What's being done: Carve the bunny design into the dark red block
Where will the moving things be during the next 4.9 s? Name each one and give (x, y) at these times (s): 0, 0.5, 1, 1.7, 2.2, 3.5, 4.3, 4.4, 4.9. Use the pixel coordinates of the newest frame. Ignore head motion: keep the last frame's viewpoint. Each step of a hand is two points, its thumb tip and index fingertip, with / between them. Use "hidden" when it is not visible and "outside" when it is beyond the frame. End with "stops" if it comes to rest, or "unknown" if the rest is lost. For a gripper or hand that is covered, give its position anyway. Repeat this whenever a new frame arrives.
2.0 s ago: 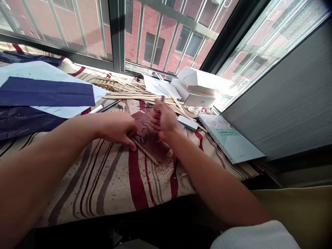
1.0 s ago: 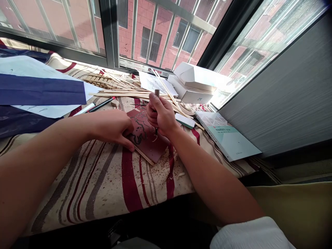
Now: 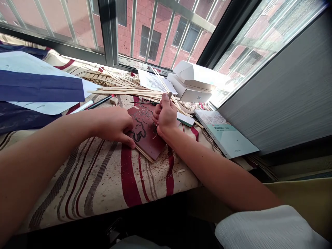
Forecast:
metal carving knife: (163, 114) (165, 114) (159, 110) (161, 115) (165, 116) (164, 112) (158, 111) (157, 112) (156, 118)
right hand: (163, 79)/(163, 104) (163, 81)/(161, 105) (153, 81)/(158, 104) (163, 84)/(166, 103) (174, 87)/(170, 105) (162, 72)/(167, 100) (151, 77)/(154, 96) (149, 78)/(155, 98) (162, 81)/(163, 106)

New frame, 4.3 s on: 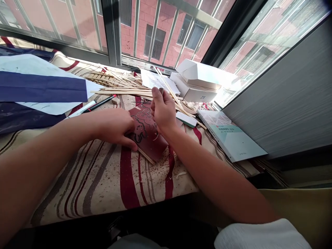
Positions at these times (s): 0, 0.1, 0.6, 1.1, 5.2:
metal carving knife: (159, 111) (158, 112) (157, 118) (164, 113) (160, 114)
right hand: (152, 77)/(154, 96) (149, 78)/(156, 98) (163, 81)/(163, 106) (160, 75)/(165, 100) (155, 79)/(159, 103)

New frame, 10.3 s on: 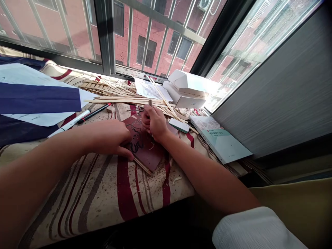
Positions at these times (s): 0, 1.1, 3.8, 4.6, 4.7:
right hand: (139, 98)/(149, 116) (141, 94)/(152, 115) (149, 98)/(154, 114) (145, 98)/(151, 111) (141, 98)/(149, 111)

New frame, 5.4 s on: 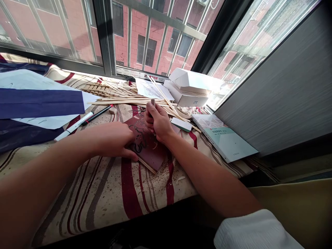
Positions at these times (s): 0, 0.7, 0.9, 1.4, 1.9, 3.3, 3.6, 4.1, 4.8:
metal carving knife: (154, 121) (159, 122) (160, 123) (163, 122) (158, 122) hidden (149, 125) (188, 107) (176, 112)
right hand: (141, 97)/(150, 112) (155, 97)/(159, 113) (159, 99)/(162, 113) (159, 98)/(164, 112) (151, 100)/(158, 113) unknown

